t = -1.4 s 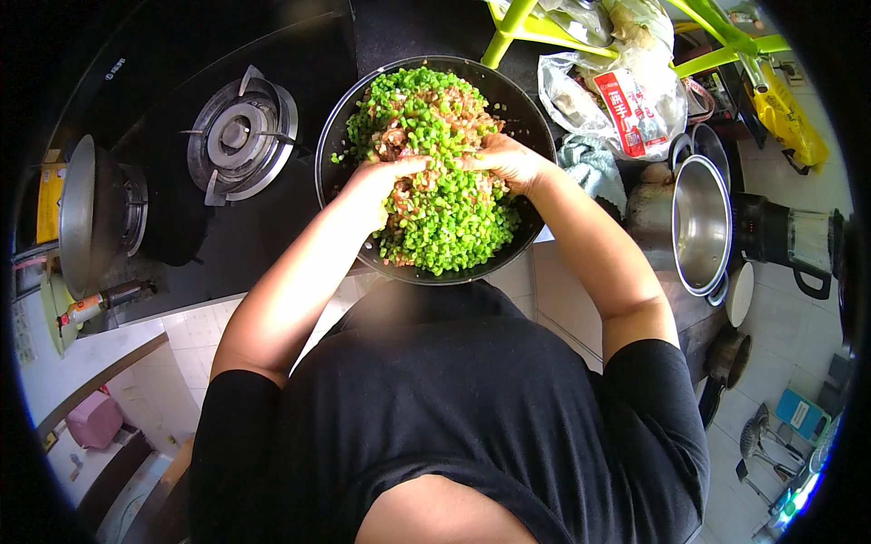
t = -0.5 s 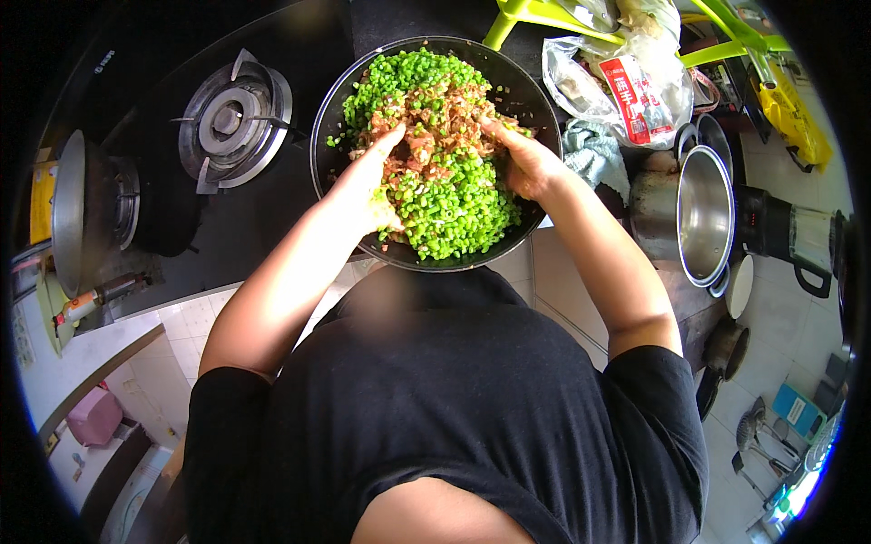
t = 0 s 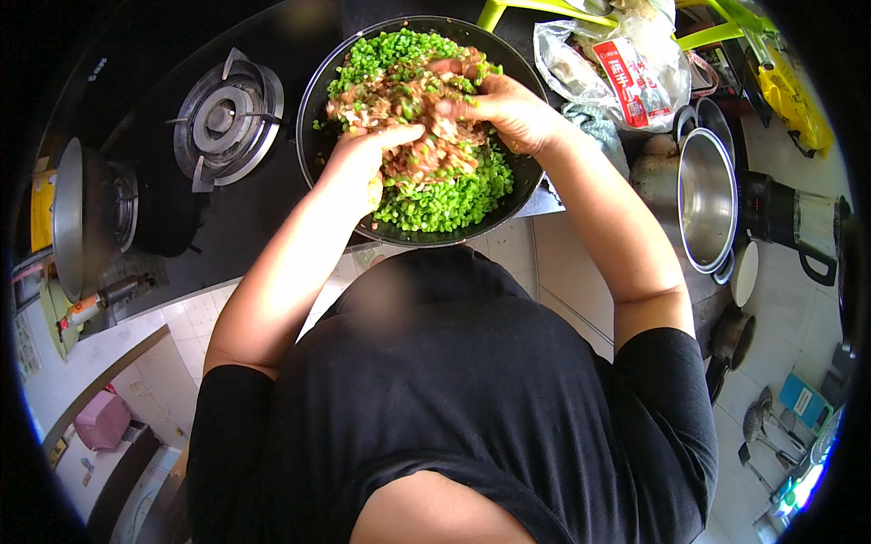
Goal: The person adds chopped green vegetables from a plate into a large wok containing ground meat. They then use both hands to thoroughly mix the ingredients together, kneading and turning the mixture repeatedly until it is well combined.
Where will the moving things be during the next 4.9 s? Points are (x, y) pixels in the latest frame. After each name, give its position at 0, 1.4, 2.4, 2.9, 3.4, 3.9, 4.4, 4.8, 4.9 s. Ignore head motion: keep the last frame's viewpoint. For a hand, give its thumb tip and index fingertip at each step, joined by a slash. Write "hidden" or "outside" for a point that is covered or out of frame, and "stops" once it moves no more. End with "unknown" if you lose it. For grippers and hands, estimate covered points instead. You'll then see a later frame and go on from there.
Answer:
left hand: (419, 127)/(422, 108) (420, 110)/(406, 77) (408, 141)/(390, 89) (379, 119)/(389, 116) (399, 99)/(414, 102) (374, 117)/(380, 113) (381, 91)/(394, 91) (383, 92)/(391, 93) (378, 92)/(389, 96)
right hand: (444, 104)/(430, 80) (471, 55)/(454, 53) (456, 100)/(442, 69) (446, 81)/(454, 49) (431, 97)/(419, 100) (422, 93)/(427, 63) (393, 81)/(392, 91) (427, 82)/(424, 94) (432, 88)/(435, 94)

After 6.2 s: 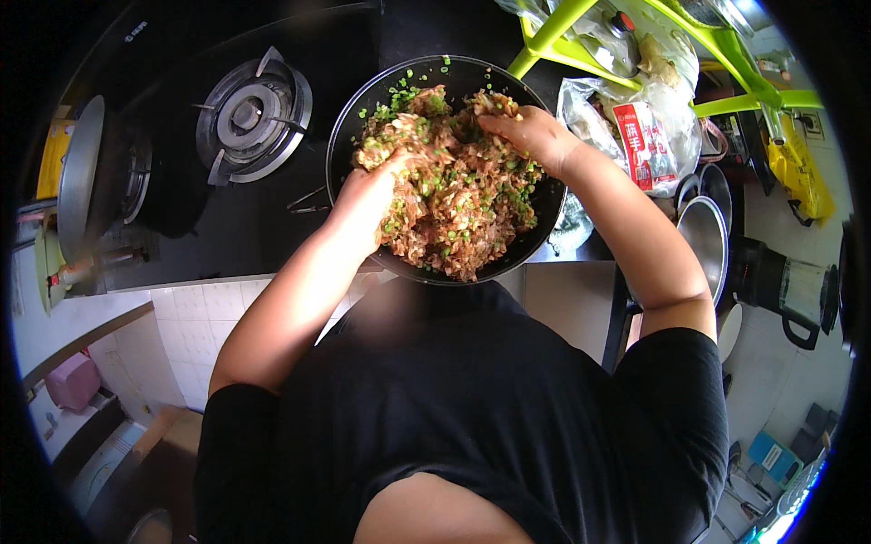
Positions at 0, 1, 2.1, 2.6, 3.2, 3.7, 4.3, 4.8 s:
ground meat and chopped green vegetable mixture: (448, 181) (454, 176) (449, 162) (444, 168) (444, 161) stops
left hand: (409, 146)/(418, 147) (430, 138)/(431, 131) (442, 158)/(444, 141) (425, 163)/(433, 171) (450, 182)/(434, 139) (424, 168)/(436, 179) (456, 183)/(441, 135) (447, 184)/(418, 145)
right hand: (482, 123)/(485, 128) (480, 130)/(472, 121) (468, 143)/(459, 117) (483, 176)/(497, 157) (491, 152)/(487, 119) (495, 167)/(512, 148) (522, 129)/(490, 120) (462, 166)/(475, 139)

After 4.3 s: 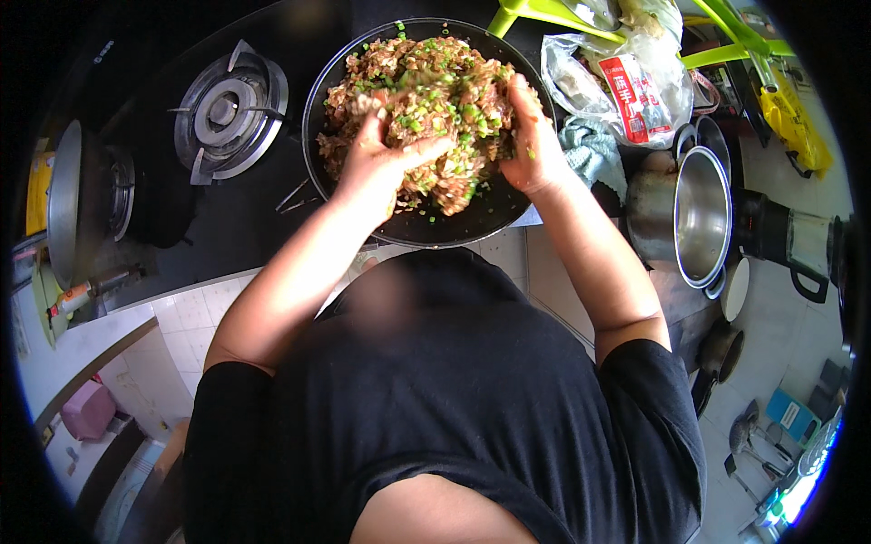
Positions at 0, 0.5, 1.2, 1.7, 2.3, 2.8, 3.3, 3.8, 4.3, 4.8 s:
ground meat and chopped green vegetable mixture: (423, 122) (425, 127) (421, 125) (424, 130) (425, 130) (425, 131) (431, 128) (423, 134) stops
left hand: (443, 144)/(421, 99) (434, 150)/(400, 115) (415, 154)/(409, 127) (390, 119)/(407, 114) (423, 134)/(410, 106) (422, 140)/(416, 124) (425, 133)/(417, 95) (435, 165)/(425, 136) (414, 126)/(413, 126) (417, 148)/(396, 134)
right hand: (506, 82)/(471, 78) (448, 130)/(459, 104) (450, 151)/(469, 123) (409, 139)/(410, 77) (458, 99)/(444, 85) (446, 121)/(465, 91) (455, 109)/(440, 83) (405, 97)/(420, 59) (404, 105)/(408, 87) (416, 50)/(425, 32)

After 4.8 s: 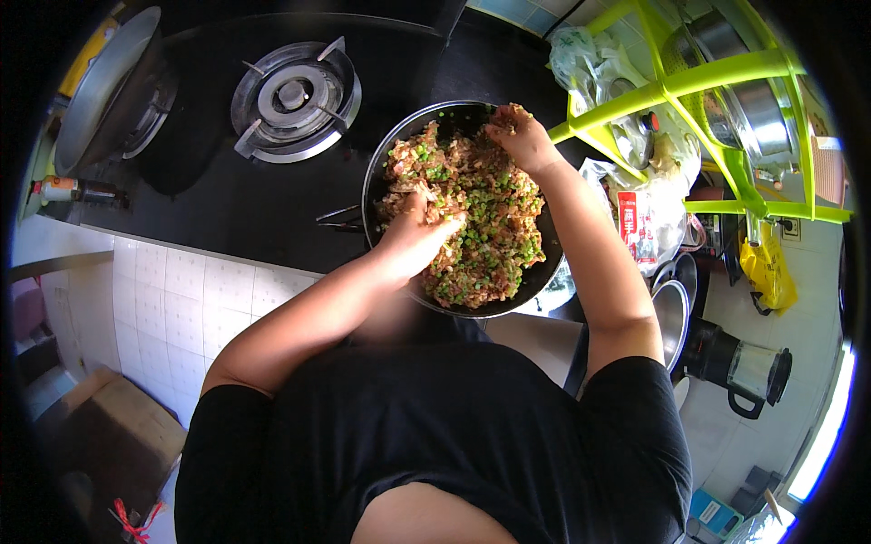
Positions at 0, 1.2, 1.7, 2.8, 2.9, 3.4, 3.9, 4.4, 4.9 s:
ground meat and chopped green vegetable mixture: (467, 211) (464, 219) (472, 209) (465, 206) (468, 208) (478, 213) (467, 209) (501, 195) (474, 203)
left hand: (461, 219)/(442, 198) (454, 196)/(433, 180) (469, 187)/(471, 175) (450, 178)/(465, 184) (454, 186)/(463, 185) (468, 203)/(472, 187) (464, 193)/(476, 207) (493, 203)/(496, 174) (480, 217)/(480, 210)
right hand: (486, 130)/(497, 116) (510, 226)/(512, 198) (501, 204)/(489, 173) (477, 187)/(457, 183) (489, 196)/(466, 179) (509, 181)/(506, 180) (495, 205)/(483, 186) (530, 188)/(540, 147) (522, 191)/(523, 185)

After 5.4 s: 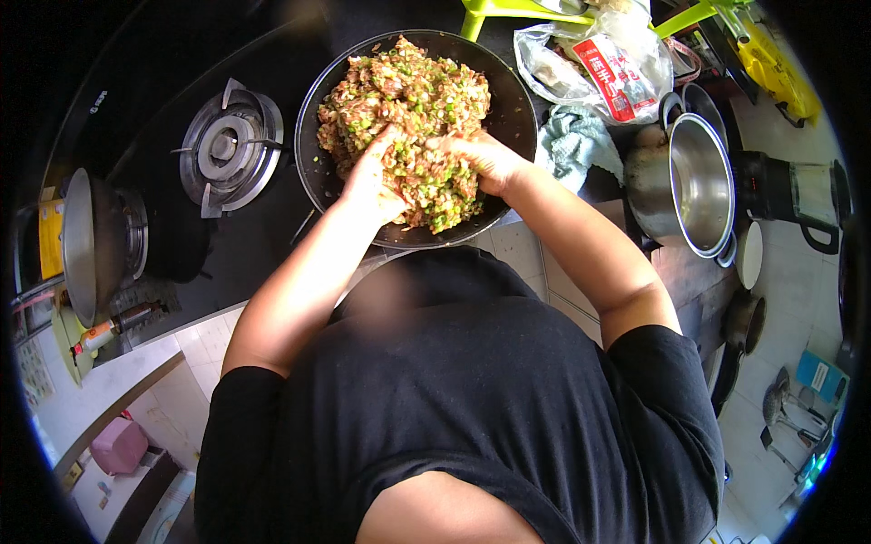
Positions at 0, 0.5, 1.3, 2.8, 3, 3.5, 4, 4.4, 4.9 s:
ground meat and chopped green vegetable mixture: (407, 132) (411, 134) (412, 136) (410, 137) (410, 138) (414, 148) (415, 144) (415, 136) (410, 146)
left hand: (394, 127)/(418, 129) (414, 139)/(411, 125) (398, 121)/(408, 122) (387, 107)/(386, 97) (408, 125)/(386, 97) (395, 143)/(393, 136) (385, 118)/(405, 117) (409, 146)/(392, 97) (409, 208)/(395, 154)
right hand: (435, 147)/(422, 130) (439, 127)/(431, 100) (409, 124)/(398, 124) (421, 112)/(389, 85) (443, 118)/(398, 71) (452, 113)/(457, 99) (432, 128)/(409, 106) (467, 118)/(428, 45) (452, 180)/(436, 146)

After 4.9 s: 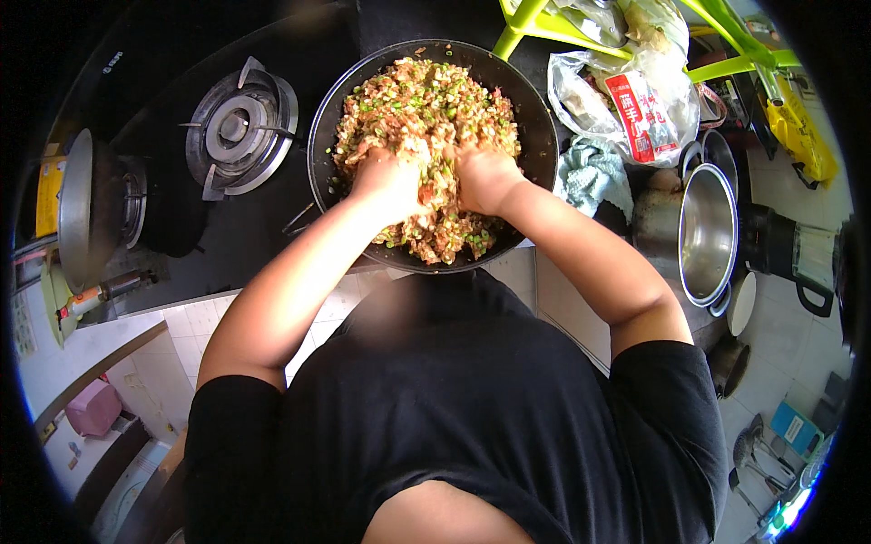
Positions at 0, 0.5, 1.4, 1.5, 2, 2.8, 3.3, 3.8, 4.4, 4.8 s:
ground meat and chopped green vegetable mixture: (427, 154) (431, 154) (430, 164) (432, 161) (437, 157) (432, 168) (434, 162) (441, 178) (444, 163) (450, 168)
left hand: (417, 217)/(410, 159) (423, 158)/(410, 116) (367, 119)/(388, 111) (380, 123)/(385, 113) (395, 136)/(397, 120) (383, 114)/(411, 114) (407, 149)/(393, 121) (381, 136)/(400, 134) (401, 134)/(400, 123) (419, 121)/(426, 120)
right hand: (464, 194)/(453, 157) (475, 150)/(479, 128) (434, 177)/(406, 135) (450, 207)/(438, 171) (460, 175)/(460, 156) (460, 202)/(446, 181) (467, 168)/(464, 150) (379, 153)/(380, 122) (466, 172)/(458, 159) (480, 146)/(484, 126)

